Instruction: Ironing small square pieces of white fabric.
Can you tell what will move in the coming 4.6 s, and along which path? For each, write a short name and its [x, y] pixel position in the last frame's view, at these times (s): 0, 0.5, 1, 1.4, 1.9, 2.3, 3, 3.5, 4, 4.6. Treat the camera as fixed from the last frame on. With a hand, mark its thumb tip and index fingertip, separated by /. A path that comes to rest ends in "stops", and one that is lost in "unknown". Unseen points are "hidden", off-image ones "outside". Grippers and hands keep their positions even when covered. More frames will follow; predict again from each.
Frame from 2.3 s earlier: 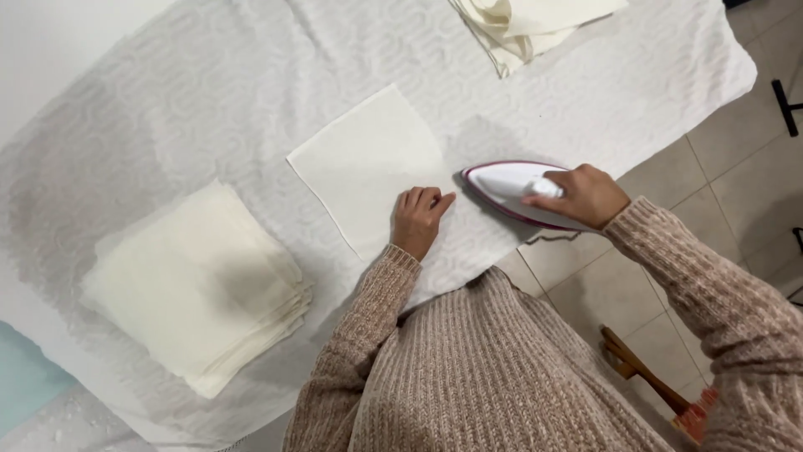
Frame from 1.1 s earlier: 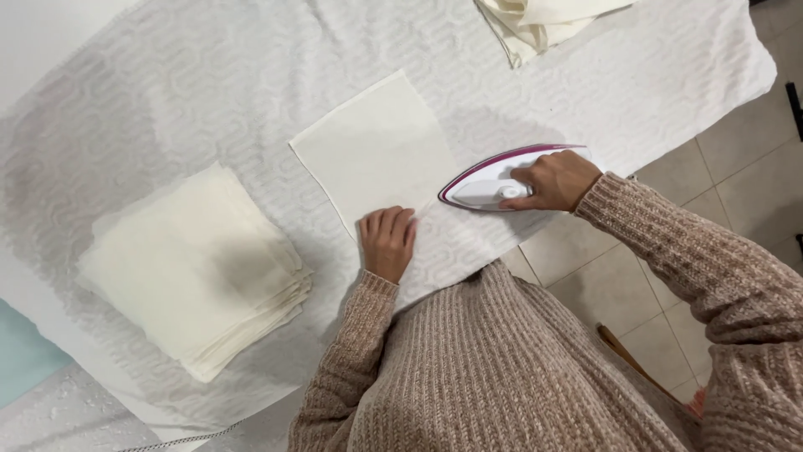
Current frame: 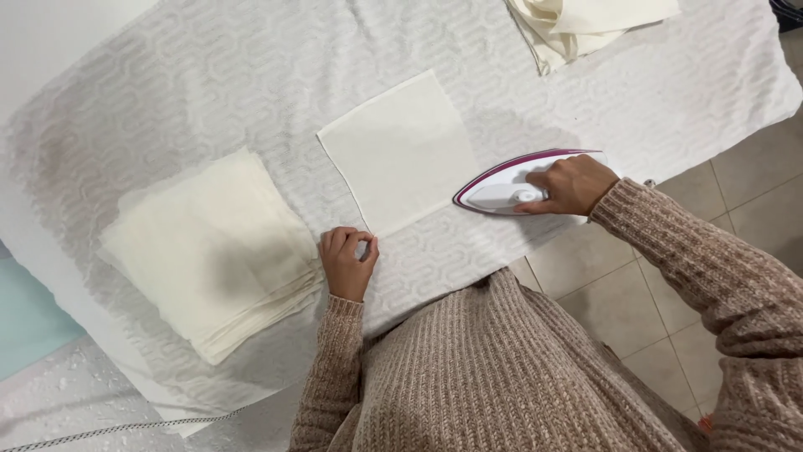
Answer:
white and magenta iron: [524, 186] [480, 194] [454, 208] [426, 224] [404, 228] [406, 227] [474, 204] [452, 206] [383, 218] [388, 209]
white fabric square: [397, 153] [394, 155] [398, 165] [370, 143] stops
left hand: [373, 237]/[370, 240] [371, 236]/[368, 239] [373, 239]/[368, 240] [334, 247]/[332, 235] [325, 254]/[326, 242] [329, 253]/[327, 227] [375, 253]/[361, 224] [375, 251]/[362, 221] [328, 253]/[289, 234] [335, 247]/[302, 219]
right hand: [517, 210]/[544, 191] [473, 224]/[495, 200] [444, 242]/[462, 215] [403, 245]/[425, 225] [376, 237]/[406, 227] [379, 232]/[411, 228] [460, 191]/[484, 206] [435, 194]/[454, 208] [359, 223]/[388, 224] [367, 209]/[392, 210]

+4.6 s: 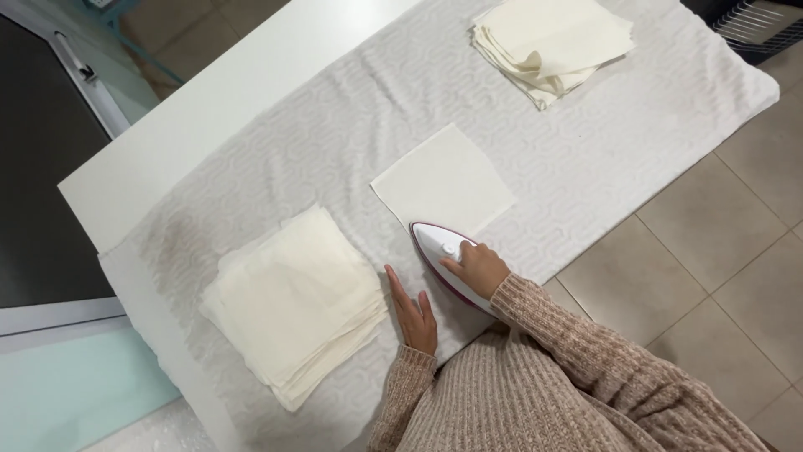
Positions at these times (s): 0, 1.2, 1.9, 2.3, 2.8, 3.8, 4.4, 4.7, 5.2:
white and magenta iron: [457, 264] [524, 208] [605, 158] [621, 125] stops
white fabric square: [443, 185] [443, 185] [435, 192] [436, 193] [448, 148] [562, 22] [579, 12] stops
white fabric square: [294, 301] [294, 301] [294, 301] [294, 301] [294, 301] [294, 301] [294, 301] [294, 301] [286, 248]
left hand: [421, 292]/[391, 270] [470, 263]/[443, 234] [430, 165]/[413, 139] [431, 155]/[421, 144] [423, 95]/[419, 84] [622, 25]/outside [495, 133]/[493, 106] [391, 264]/[385, 251] [358, 274]/[352, 264]
right hand: [442, 260]/[463, 260] [512, 188]/[537, 200] [587, 138]/[609, 124] [498, 190]/[507, 170] [494, 167]/[497, 167] [671, 46]/[668, 49] [535, 142]/[526, 139] [443, 229]/[433, 222] [424, 257]/[420, 253]

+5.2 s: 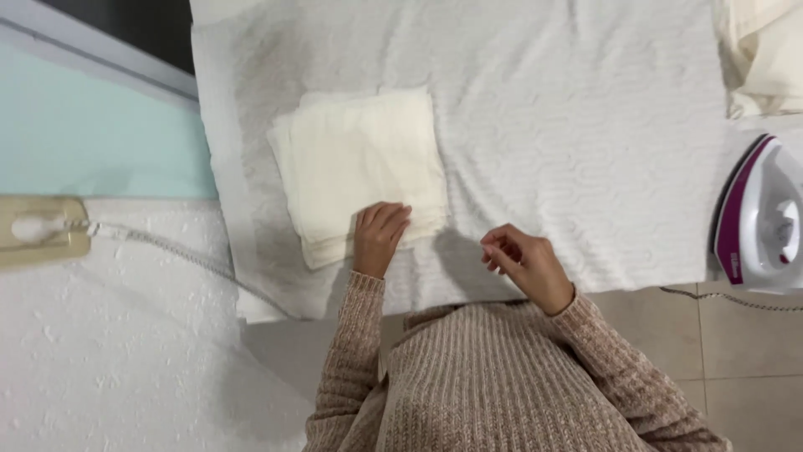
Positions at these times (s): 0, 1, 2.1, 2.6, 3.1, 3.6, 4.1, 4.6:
white and magenta iron: [765, 220] [765, 220] [765, 220] [765, 220] outside [787, 246] [635, 212] [607, 169]
white fabric square: [364, 166] [523, 181] [650, 186] [639, 183] [639, 183] [663, 182] outside outside
left hand: [411, 220]/[410, 208] [433, 152]/[440, 149] [570, 143]/[573, 150] [567, 213]/[573, 178] [546, 205]/[541, 169] [565, 145]/[554, 134] [577, 123]/[579, 107] [568, 121]/[571, 99]
right hand: [488, 249]/[486, 243] [574, 181]/[572, 171] [585, 251]/[584, 257] [562, 288]/[565, 286] [791, 243]/outside [787, 239]/[780, 243] [633, 207]/[640, 218] [594, 172]/[605, 182]

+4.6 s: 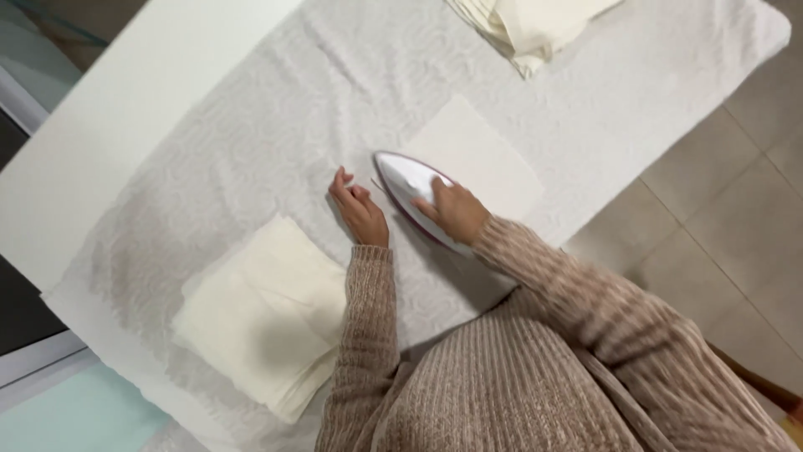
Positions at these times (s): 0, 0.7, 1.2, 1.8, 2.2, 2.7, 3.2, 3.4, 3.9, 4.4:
white and magenta iron: [423, 198] [414, 197] [435, 177] [460, 141] [469, 148] [456, 201] [530, 202] [565, 200] [622, 163] [635, 181]
left hand: [356, 193]/[346, 174] [360, 191]/[346, 174] [386, 186]/[382, 162] [420, 179]/[397, 152] [422, 178]/[399, 151] [368, 208]/[334, 189] [500, 226]/[478, 196] [502, 227]/[482, 196] [438, 313]/[436, 302] [461, 309]/[458, 304]
right hand: [415, 208]/[435, 203] [404, 200]/[428, 197] [417, 168]/[446, 164] [440, 128]/[471, 133] [451, 129]/[482, 135] [448, 196]/[472, 187] [521, 195]/[545, 195] [557, 191]/[583, 192] [611, 150]/[632, 124] [540, 237]/[535, 237]

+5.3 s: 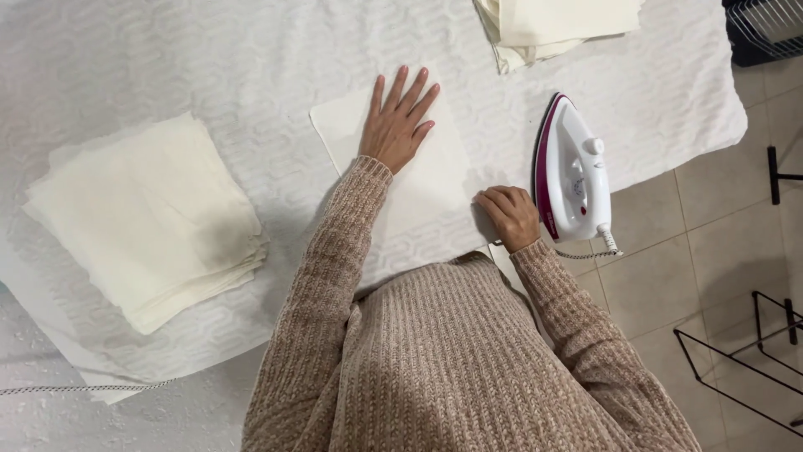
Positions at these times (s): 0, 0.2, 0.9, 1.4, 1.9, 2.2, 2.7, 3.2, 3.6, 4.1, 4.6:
white fabric square: [404, 169] [404, 169] [404, 169] [404, 169] [404, 169] [404, 169] [348, 175] [360, 169] [364, 167] [370, 164] [373, 162]
left hand: [434, 119]/[437, 83] [435, 120]/[436, 82] [438, 124]/[439, 86] [437, 125]/[438, 86] [413, 184]/[420, 162] [374, 243]/[367, 223] [366, 226]/[365, 223] stops
right hand: [481, 205]/[479, 194] [475, 205]/[473, 191] [452, 208]/[447, 198] [442, 214]/[438, 204] [467, 200]/[461, 195] [444, 200]/[439, 197] [372, 228]/[374, 223] [373, 225]/[375, 219] [374, 225]/[376, 221] [376, 224]/[378, 216] [382, 225]/[383, 215]

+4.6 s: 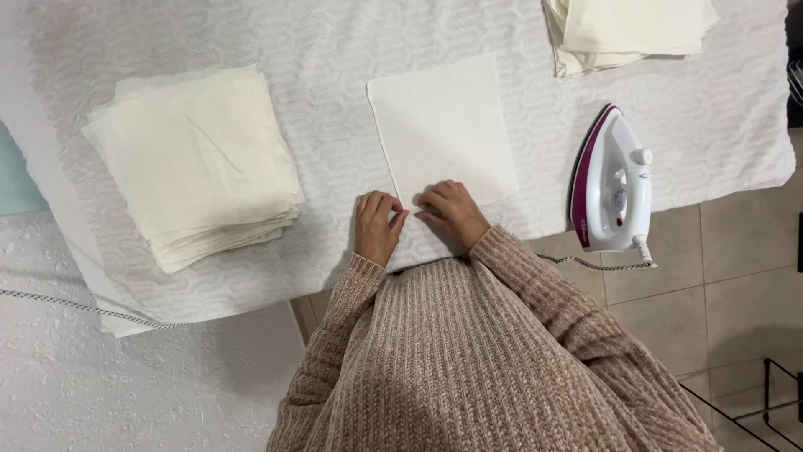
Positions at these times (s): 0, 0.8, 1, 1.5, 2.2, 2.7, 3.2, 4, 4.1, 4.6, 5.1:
white and magenta iron: [611, 182] [611, 182] [611, 182] [611, 182] [606, 175] [570, 203] [445, 248] [414, 235] [413, 229] [430, 229] [446, 238]
white fabric square: [443, 132] [443, 134] [443, 131] [444, 131] [436, 128] [433, 127] [416, 109] [423, 110] stops
left hand: [406, 212]/[397, 212] [408, 215]/[420, 208] [407, 214]/[426, 205] [405, 213]/[431, 205] [403, 212]/[423, 200] [393, 201]/[393, 196] [384, 200]/[382, 189] [360, 189]/[365, 184] [361, 199]/[371, 195] [373, 219]/[387, 205] [374, 222]/[391, 205]
right hand: [416, 215]/[419, 206] [441, 213]/[444, 201] [455, 207]/[458, 201] [478, 200]/[483, 194] [600, 172]/[616, 155] [563, 201]/[572, 222] [435, 263]/[456, 258] [405, 236]/[426, 243] [405, 234]/[426, 242] [422, 234]/[442, 243] [440, 237]/[458, 246]

